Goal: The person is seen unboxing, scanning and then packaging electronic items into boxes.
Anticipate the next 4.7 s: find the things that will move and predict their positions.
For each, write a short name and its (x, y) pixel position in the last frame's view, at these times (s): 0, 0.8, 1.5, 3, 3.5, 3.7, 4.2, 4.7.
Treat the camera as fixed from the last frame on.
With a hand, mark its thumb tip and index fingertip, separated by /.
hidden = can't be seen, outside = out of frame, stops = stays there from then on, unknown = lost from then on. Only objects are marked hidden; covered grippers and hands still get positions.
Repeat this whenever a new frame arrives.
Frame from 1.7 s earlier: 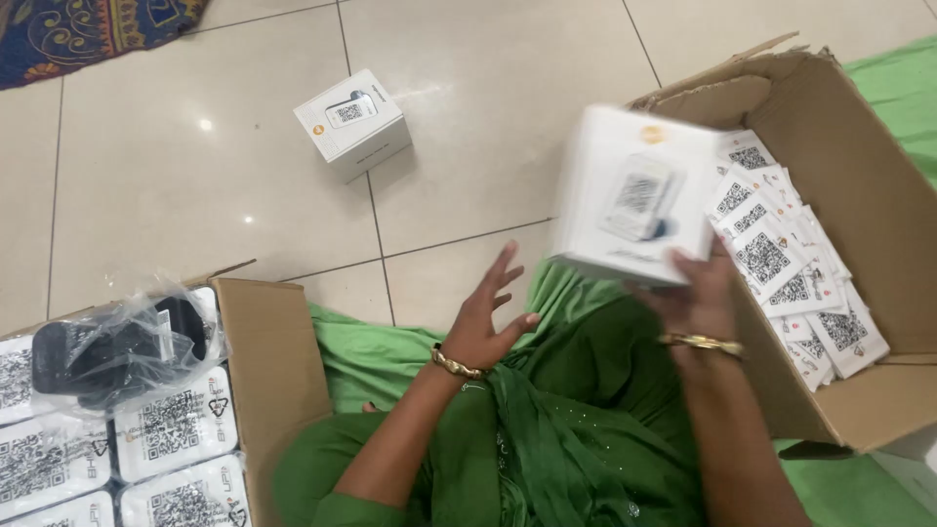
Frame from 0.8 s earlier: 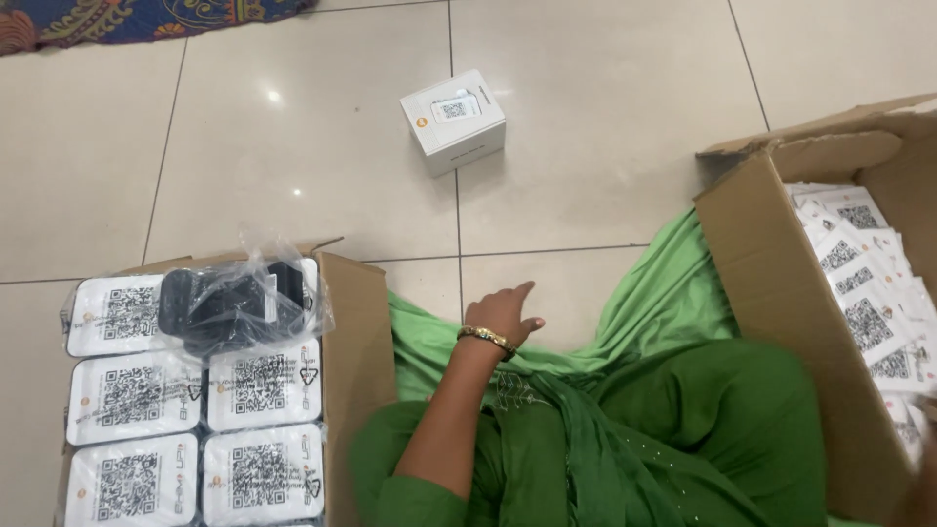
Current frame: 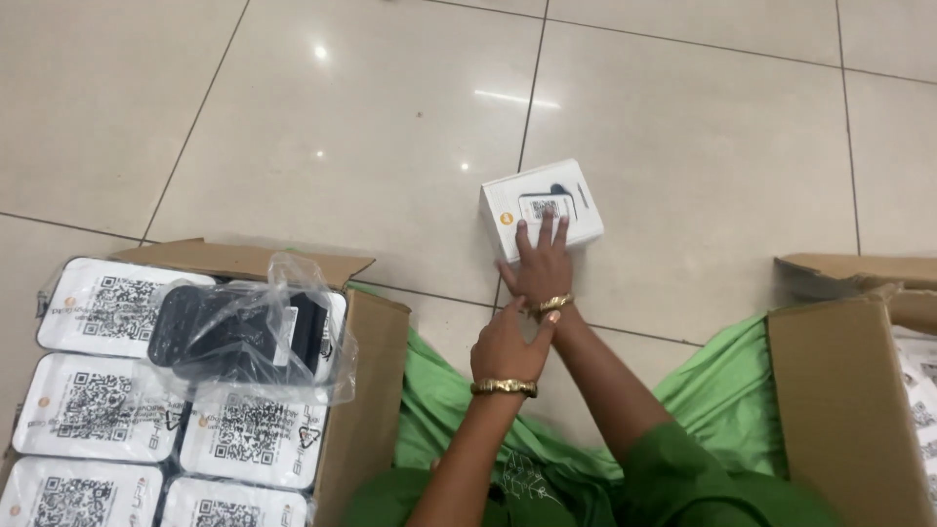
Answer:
white product box: (542, 214) (597, 306) (620, 350) (616, 343) (642, 338) (602, 337) (593, 331) (608, 314)
QR code card: hidden hidden (594, 328) outside (928, 508) stops
plastic-wrapped QR speaker device: hidden hidden hidden (864, 435) (864, 435) (669, 370) (616, 358) (660, 399)
left hand: (558, 317)/(520, 299) (549, 315)/(533, 314) (536, 322)/(532, 313) (928, 450)/outside (656, 397)/(668, 353) (563, 395)/(531, 328) (566, 395)/(536, 321) (623, 406)/(563, 307)
right hand: (499, 263)/(522, 222) (614, 337)/(633, 322) (718, 364)/(770, 323) outside (886, 416)/(918, 392) (622, 325)/(643, 297) (590, 304)/(637, 291) (671, 305)/(663, 288)

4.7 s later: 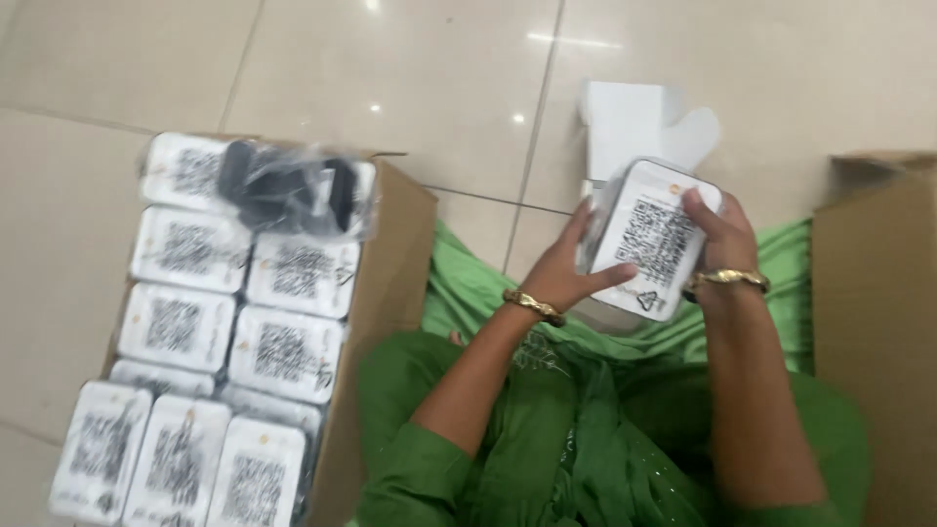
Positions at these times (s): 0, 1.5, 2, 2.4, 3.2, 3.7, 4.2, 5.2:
white product box: (627, 198) (638, 234) (612, 257) (614, 245) (628, 257) (610, 255) (612, 267) (619, 242)
plastic-wrapped QR speaker device: (654, 242) (294, 287) stops
left hand: (632, 278)/(587, 198) (536, 246)/(518, 214) (611, 164)/(577, 158) (600, 230)/(581, 163) (591, 253)/(604, 190) (548, 257)/(557, 220) (566, 311)/(564, 298) (583, 296)/(580, 220)
right hand: (693, 195)/(689, 186) (662, 280)/(692, 238) (650, 306)/(665, 258) (696, 251)/(772, 220) (687, 289)/(700, 239) (672, 295)/(701, 252) (620, 334)/(621, 316) (628, 297)/(661, 237)

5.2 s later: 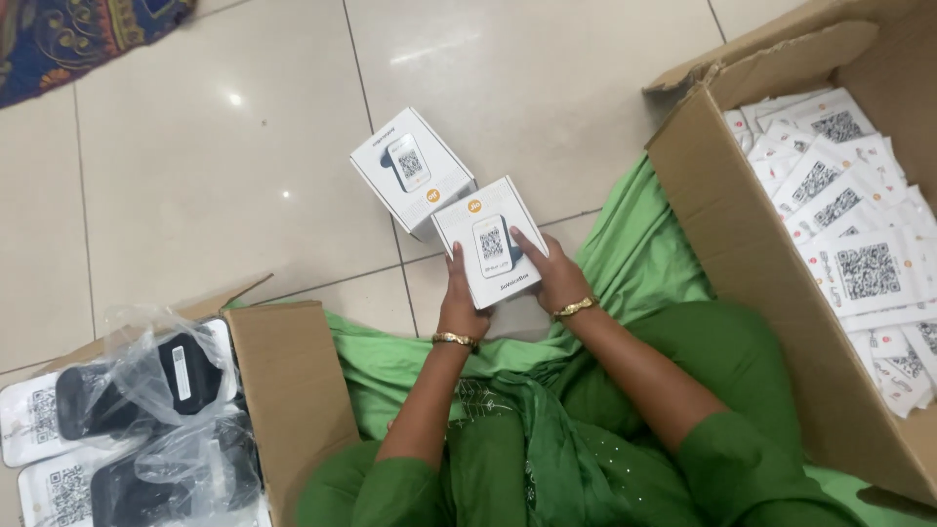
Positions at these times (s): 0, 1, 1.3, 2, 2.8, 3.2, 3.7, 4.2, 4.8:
white product box: (410, 168) (410, 168) (410, 168) (461, 199) (476, 202) (473, 205) (475, 217) (488, 235) (484, 237)
left hand: (490, 305)/(445, 243) (530, 301)/(525, 268) (487, 287)/(474, 260) (434, 267)/(402, 254) (468, 259)/(440, 253) (459, 256)/(432, 253) (459, 260)/(443, 263) (446, 257)/(442, 257) (493, 284)/(449, 241)

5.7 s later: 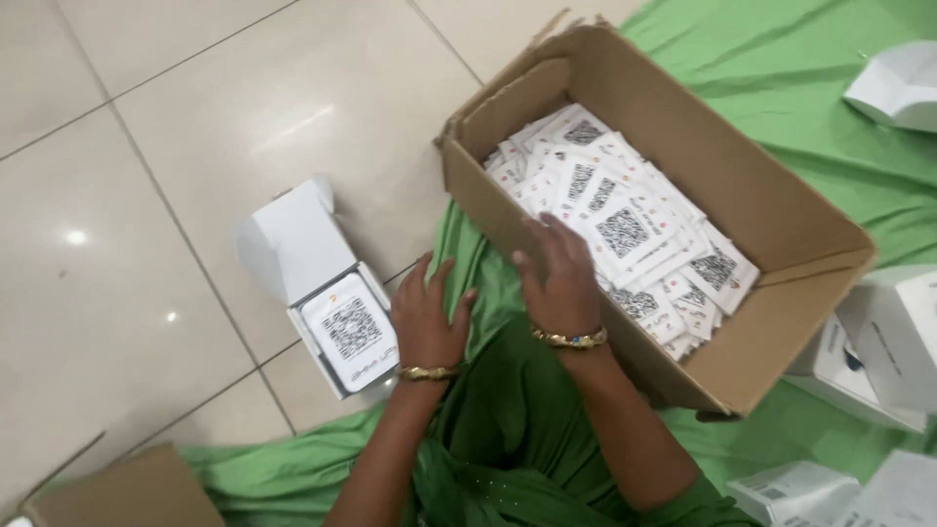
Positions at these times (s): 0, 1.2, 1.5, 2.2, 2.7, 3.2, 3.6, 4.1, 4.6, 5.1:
white product box: (346, 325) (346, 325) (346, 325) (346, 325) (341, 360) (360, 354) (342, 351) (356, 368) (349, 337) (344, 333)
plastic-wrapped QR speaker device: (350, 331) (174, 480) outside outside outside stops
left hand: (469, 300)/(445, 265) (256, 472)/(175, 411) outside outside (268, 335)/(260, 344) (256, 304)/(280, 300) (335, 387)/(283, 316) (314, 403)/(312, 335) (364, 387)/(348, 369) (372, 389)/(364, 381)
right hand: (517, 262)/(524, 228) (275, 408)/(249, 373) outside (372, 422)/(355, 385) (384, 415)/(380, 391) (364, 208)/(356, 241) (380, 332)/(354, 273) (441, 337)/(373, 316) (400, 360)/(410, 333) (405, 369)/(404, 324)

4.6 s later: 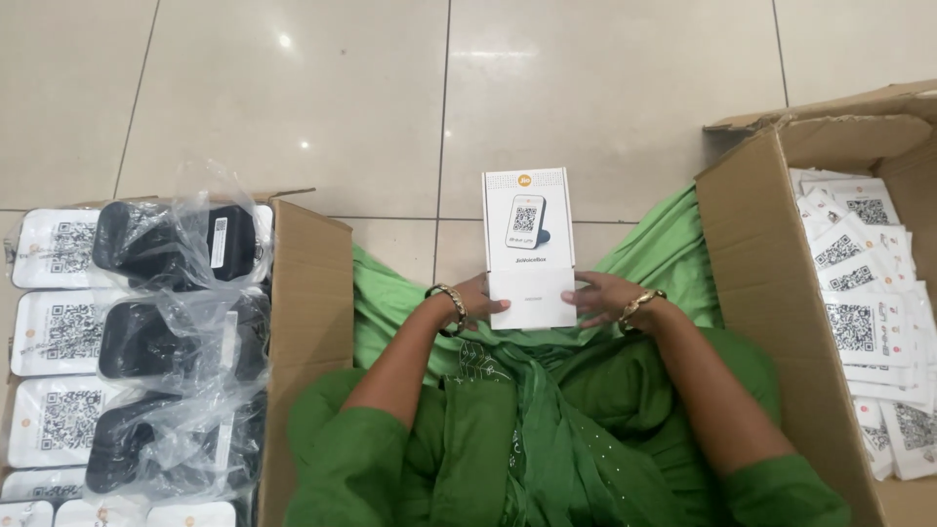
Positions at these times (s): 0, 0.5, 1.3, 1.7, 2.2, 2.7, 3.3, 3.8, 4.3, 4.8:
white product box: (529, 244) (528, 238) (533, 211) (637, 191) hidden hidden hidden hidden hidden hidden
white product box: hidden hidden hidden hidden hidden hidden hidden (498, 131) (528, 175) (531, 185)
left hand: (505, 294)/(491, 273) (513, 300)/(501, 291) (500, 270)/(486, 206) (561, 268)/(553, 198) (581, 315)/(598, 282) (573, 322)/(583, 281) (523, 265)/(509, 237) (512, 231)/(486, 221) (521, 233)/(492, 218) (508, 223)/(464, 200)
right hand: (564, 290)/(569, 276) (561, 301)/(569, 265) (550, 256)/(606, 208) (680, 226)/(690, 207) unknown

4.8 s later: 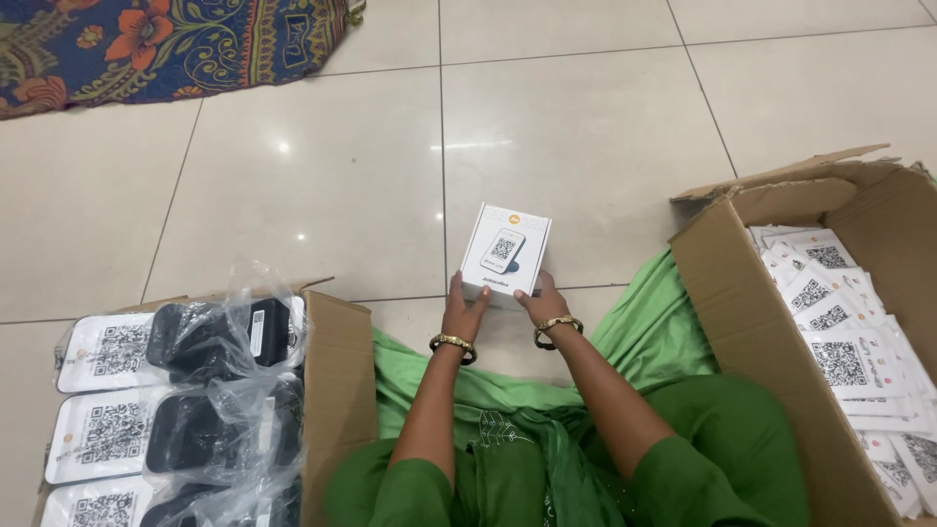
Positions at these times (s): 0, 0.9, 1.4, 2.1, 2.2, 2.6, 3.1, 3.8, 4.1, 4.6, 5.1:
white product box: (505, 253) (505, 297) (506, 298) (519, 309) (519, 309) (519, 309) (543, 303) (521, 313) (520, 319) (309, 437) (309, 437)
QR code card: hidden hidden (510, 307) (590, 292) (648, 274) (875, 309) (874, 326) hidden hidden hidden hidden
plastic-wrapped QR speaker device: hidden hidden hidden (533, 304) (533, 304) (533, 304) (533, 304) (528, 316) (533, 314) (497, 313) (80, 403)
left hand: (488, 288)/(446, 270) (508, 322)/(481, 353) (436, 261)/(445, 250) (583, 322)/(563, 271) (639, 311)/(617, 265) (768, 336)/(791, 287) (526, 339)/(506, 293) (518, 366)/(490, 303) (526, 365)/(496, 293) (495, 317)/(434, 232) (107, 436)/(7, 431)
right hand: (515, 294)/(541, 269) (555, 310)/(559, 324) (598, 242)/(595, 218) (601, 314)/(619, 298) (658, 297)/(686, 279) (839, 333)/(909, 342) (598, 280)/(607, 260) (521, 281)/(557, 273) (542, 279)/(570, 271) (530, 254)/(523, 249) (281, 373)/(262, 310)

